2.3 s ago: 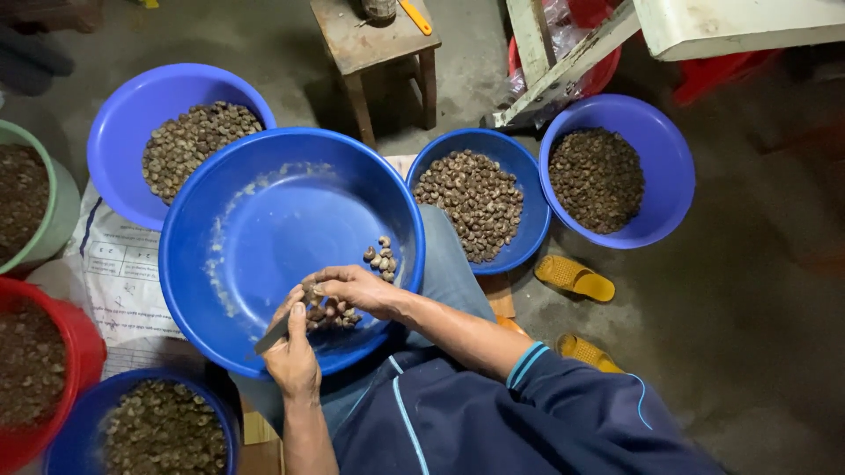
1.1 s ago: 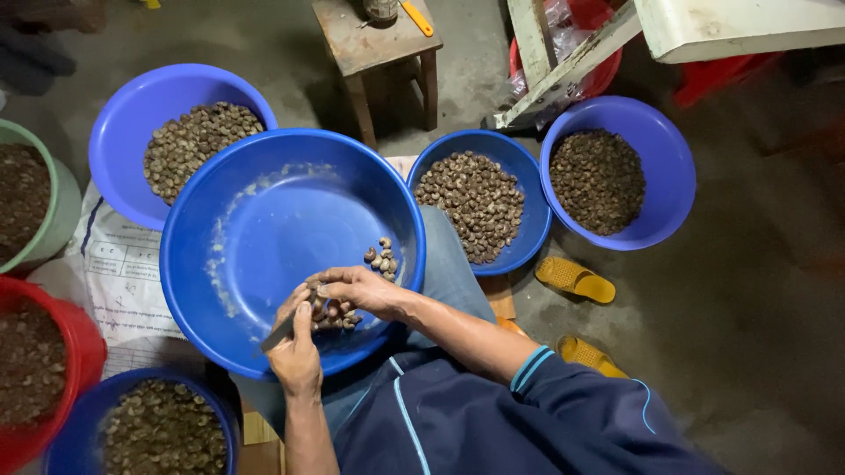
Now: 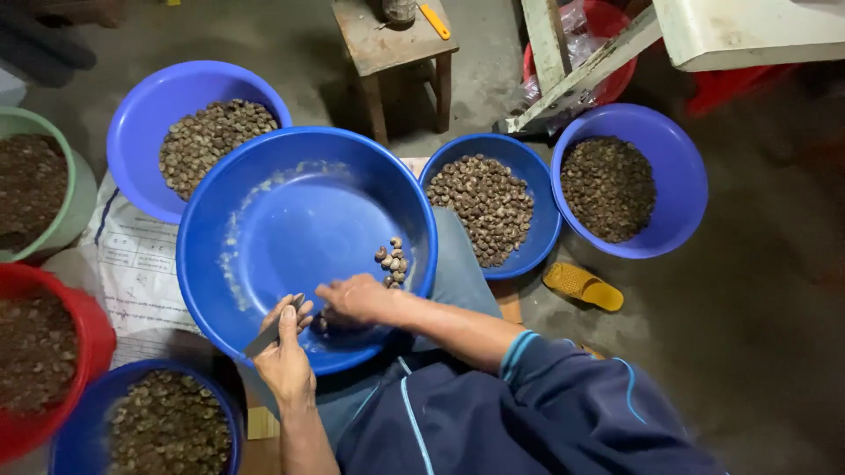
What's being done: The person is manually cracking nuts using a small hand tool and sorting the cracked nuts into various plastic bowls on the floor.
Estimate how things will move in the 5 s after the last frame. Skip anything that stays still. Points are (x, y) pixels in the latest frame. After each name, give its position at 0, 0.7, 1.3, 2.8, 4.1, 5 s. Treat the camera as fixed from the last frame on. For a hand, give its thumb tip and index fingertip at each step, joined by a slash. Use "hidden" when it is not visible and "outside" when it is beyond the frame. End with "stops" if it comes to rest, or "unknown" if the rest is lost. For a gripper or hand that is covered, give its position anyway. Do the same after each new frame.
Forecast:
small gray metal knife: (269, 331) (276, 330) (282, 328) (296, 324) (277, 334) (271, 326)
left hand: (289, 313)/(290, 300) (296, 311)/(297, 298) (304, 308)/(306, 296) (317, 304)/(318, 290) (299, 314)/(301, 301) (292, 308)/(293, 297)
right hand: (330, 313)/(328, 293) (349, 319)/(348, 315) (328, 295)/(327, 290) (333, 285)/(322, 285) (653, 87)/(669, 46) unknown

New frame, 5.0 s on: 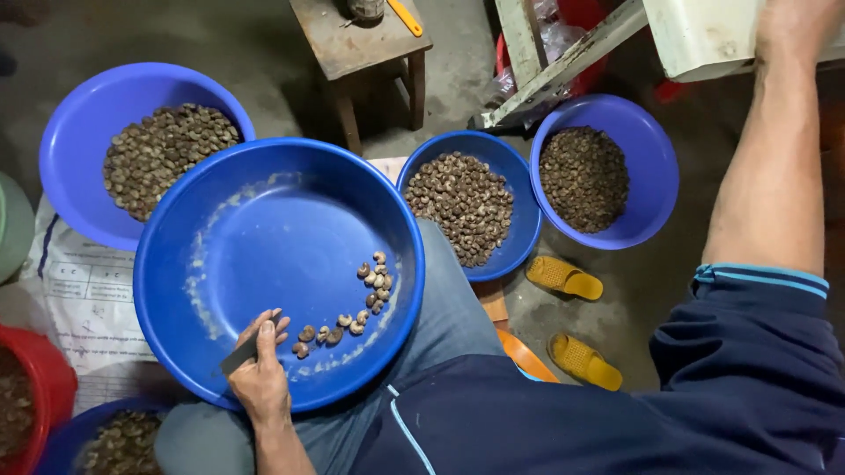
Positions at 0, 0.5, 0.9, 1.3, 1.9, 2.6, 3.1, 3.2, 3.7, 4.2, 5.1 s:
small gray metal knife: (247, 348) (246, 348) (254, 342) (253, 343) (251, 346) (251, 347) (251, 346) (252, 347) (255, 343) (260, 338) (263, 338)
cashew nut: hidden hidden hidden hidden hidden hidden hidden hidden hidden (328, 321) (296, 304)
left hand: (268, 328)/(268, 315) (270, 326)/(268, 314) (275, 322)/(273, 311) (274, 325)/(274, 313) (273, 327)/(272, 315) (273, 327)/(271, 316) (272, 327)/(271, 316) (273, 327)/(272, 316) (276, 325)/(274, 312) (281, 319)/(282, 308) (285, 317)/(287, 304)

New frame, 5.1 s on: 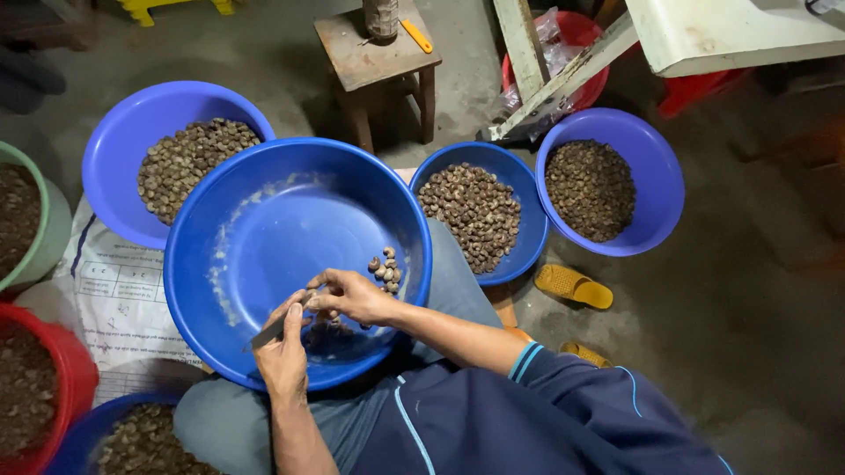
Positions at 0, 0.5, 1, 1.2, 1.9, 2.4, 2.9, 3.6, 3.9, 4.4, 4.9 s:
small gray metal knife: (275, 329) (270, 330) (270, 330) (271, 331) (242, 325) (258, 312) (258, 306) (257, 310) (260, 309) (240, 307) (239, 309)
cashew nut: hidden hidden hidden hidden hidden hidden (320, 272) (299, 284) (303, 284) hidden hidden
left hand: (296, 309)/(299, 297) (293, 309)/(296, 296) (291, 309)/(294, 295) (292, 311)/(295, 298) (265, 300)/(269, 294) (278, 297)/(278, 290) (279, 286)/(282, 277) (279, 288)/(282, 281) (284, 289)/(288, 282) (256, 287)/(259, 280) (254, 290)/(256, 283)
right hand: (314, 303)/(310, 291) (313, 303)/(309, 291) (312, 305)/(306, 291) (312, 309)/(310, 294) (468, 216)/(471, 195) (362, 264)/(353, 255) (310, 281)/(314, 274) (302, 290)/(306, 275) (304, 294)/(312, 282) (442, 216)/(451, 201) (313, 334)/(305, 317)

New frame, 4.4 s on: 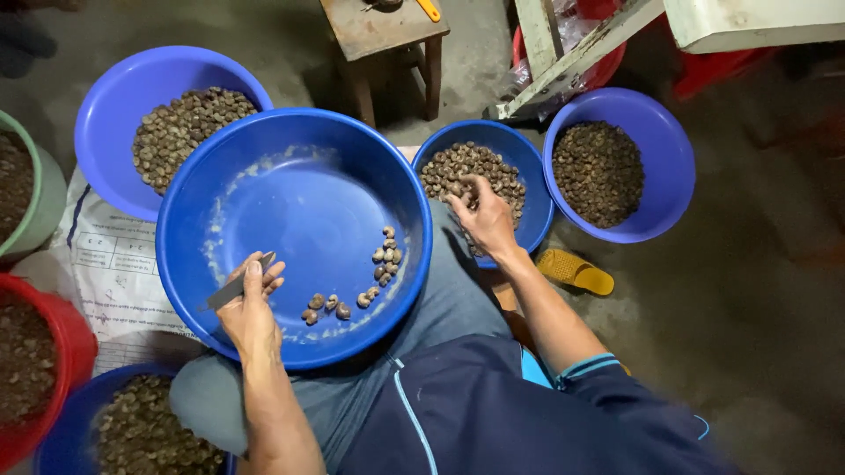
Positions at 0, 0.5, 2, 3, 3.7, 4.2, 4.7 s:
small gray metal knife: (236, 286) (236, 288) (254, 292) (249, 294) (241, 289) (249, 283) (254, 285)
left hand: (253, 267)/(256, 259) (251, 270)/(253, 263) (274, 273)/(280, 263) (267, 274)/(273, 265) (253, 270)/(259, 262) (264, 263)/(267, 256) (276, 263)/(281, 258)
right hand: (445, 199)/(455, 183) (311, 315)/(304, 297) (301, 268)/(294, 244) (310, 264)/(304, 245) (360, 251)/(345, 238) (320, 311)/(314, 310) (314, 266)/(318, 260)

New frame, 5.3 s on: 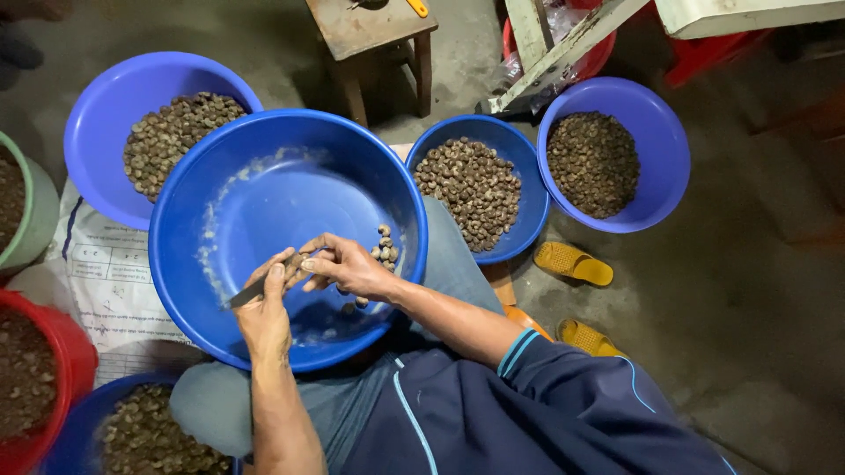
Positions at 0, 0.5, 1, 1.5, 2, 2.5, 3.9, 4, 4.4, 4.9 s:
cashew nut: (298, 263) (301, 261) (308, 264) (319, 257) hidden hidden hidden hidden hidden hidden
left hand: (278, 269)/(282, 260) (284, 270)/(288, 261) (280, 269)/(284, 261) (268, 270)/(273, 260) (258, 271)/(262, 264) (270, 270)/(272, 261) (276, 268)/(280, 258) (281, 268)/(284, 258) stops
right hand: (309, 262)/(305, 250) (309, 270)/(308, 254) (307, 264)/(306, 259) (324, 253)/(318, 249) (428, 190)/(427, 170) (340, 281)/(329, 279) (314, 256)/(311, 247) (314, 255)/(310, 244) (309, 259)/(304, 245) (321, 248)/(317, 233)

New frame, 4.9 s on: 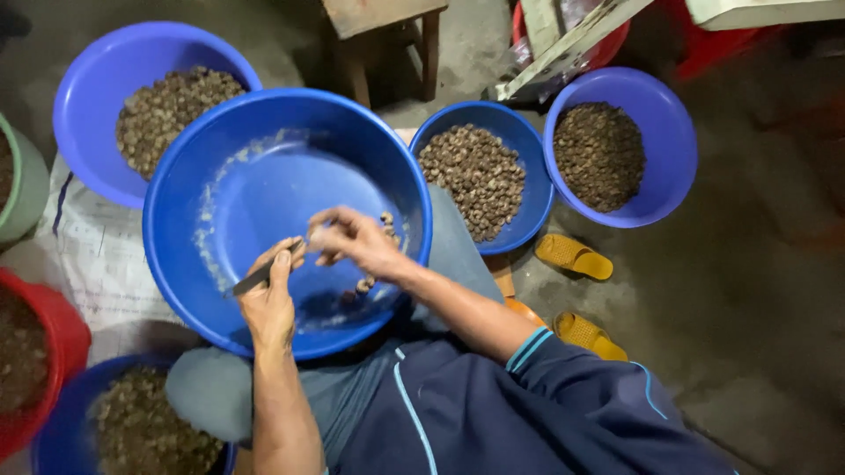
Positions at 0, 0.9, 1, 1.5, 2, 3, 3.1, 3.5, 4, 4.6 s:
large blue plastic basin: (288, 223) (288, 223) (288, 223) (288, 223) (288, 223) (288, 223) (288, 223) (294, 232) (290, 250) (294, 254)
small gray metal knife: (261, 272) (239, 281) (240, 281) (246, 282) (251, 289) (229, 284) (229, 282) (181, 314) (166, 316) (214, 289)
cashew nut: hidden hidden (338, 283) (302, 254) (294, 254) hidden hidden hidden hidden hidden
left hand: (284, 254)/(288, 246) (259, 263)/(265, 252) (259, 262)/(264, 253) (266, 263)/(272, 253) (276, 267)/(281, 255) (248, 259)/(252, 251) (244, 260)/(247, 251) (204, 283)/(207, 270) (182, 286)/(189, 273) (229, 265)/(234, 256)
right hand: (321, 235)/(316, 219) (345, 294)/(330, 286) (345, 298)/(336, 295) (311, 255)/(302, 256) (307, 247)/(294, 237) (432, 191)/(437, 174) (418, 209)/(430, 186) (386, 162)/(375, 112) (381, 185)/(368, 146) (281, 217)/(261, 200)

